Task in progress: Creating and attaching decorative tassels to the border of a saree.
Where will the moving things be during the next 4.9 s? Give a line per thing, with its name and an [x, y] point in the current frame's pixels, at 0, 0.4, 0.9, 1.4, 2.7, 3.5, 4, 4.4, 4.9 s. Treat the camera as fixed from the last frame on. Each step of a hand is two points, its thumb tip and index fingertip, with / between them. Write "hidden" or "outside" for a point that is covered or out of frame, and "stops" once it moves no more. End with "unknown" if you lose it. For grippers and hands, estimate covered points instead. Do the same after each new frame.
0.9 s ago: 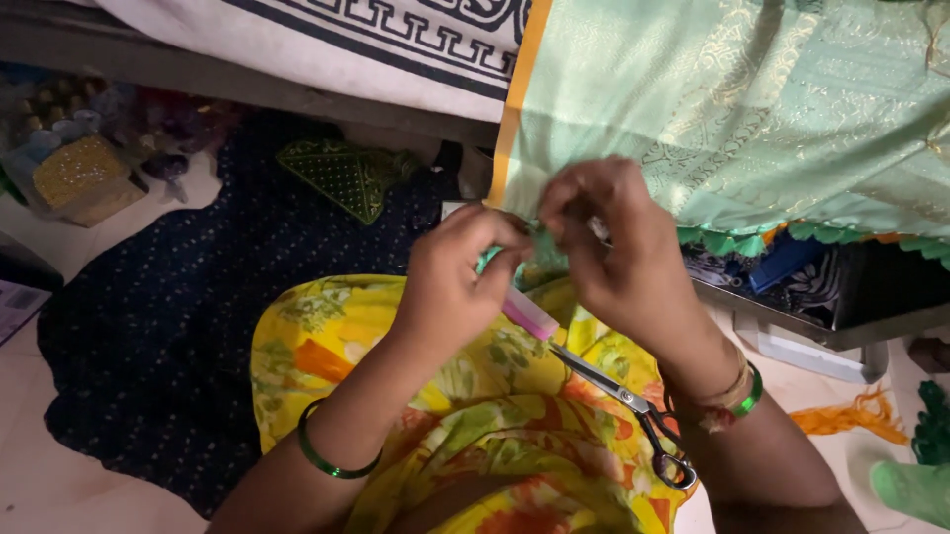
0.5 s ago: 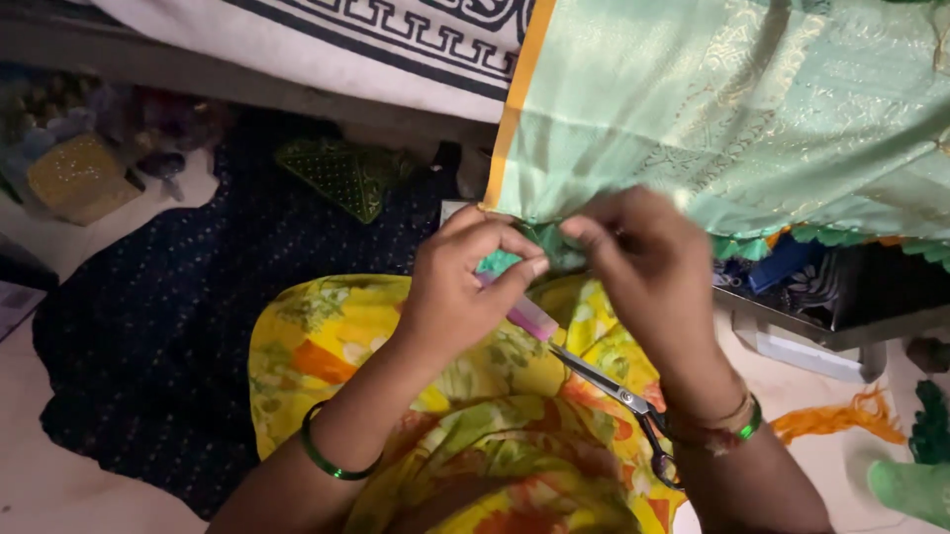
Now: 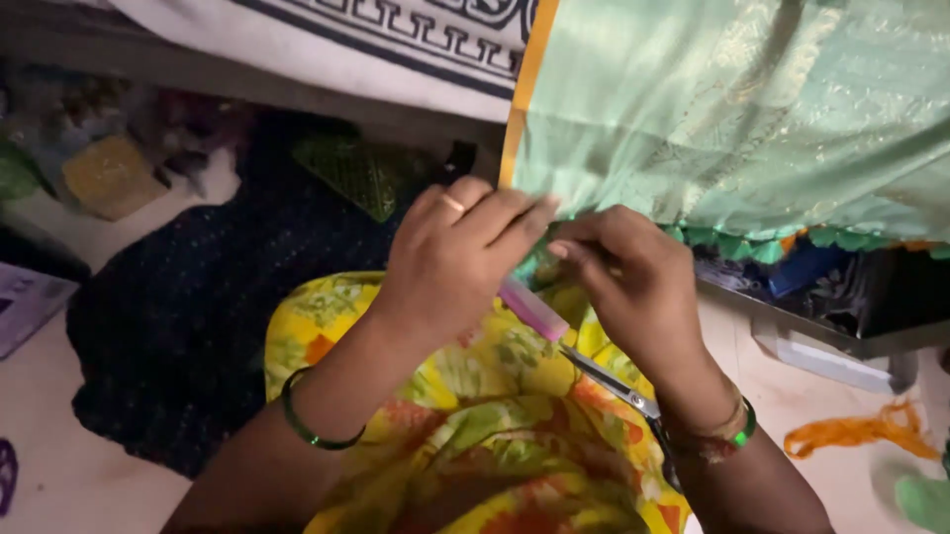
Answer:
green thread tassel: [537, 252] [535, 246] [537, 239] [539, 261] [528, 267] [522, 251] [515, 262] [511, 256] [525, 241]
left hand: [519, 245]/[552, 207] [522, 228]/[519, 223] [520, 211]/[517, 218] [524, 228]/[517, 226] [533, 228]/[526, 223] [510, 214]/[501, 213] [501, 206]/[494, 209] [487, 214]/[478, 219] [505, 262]/[502, 258]
right hand: [564, 252]/[567, 241] [587, 250]/[560, 229] [582, 263]/[560, 239] [552, 228]/[555, 180] [585, 229]/[582, 228] [572, 251]/[571, 238] [588, 272]/[585, 260] [562, 268]/[566, 265] [613, 353]/[608, 344]

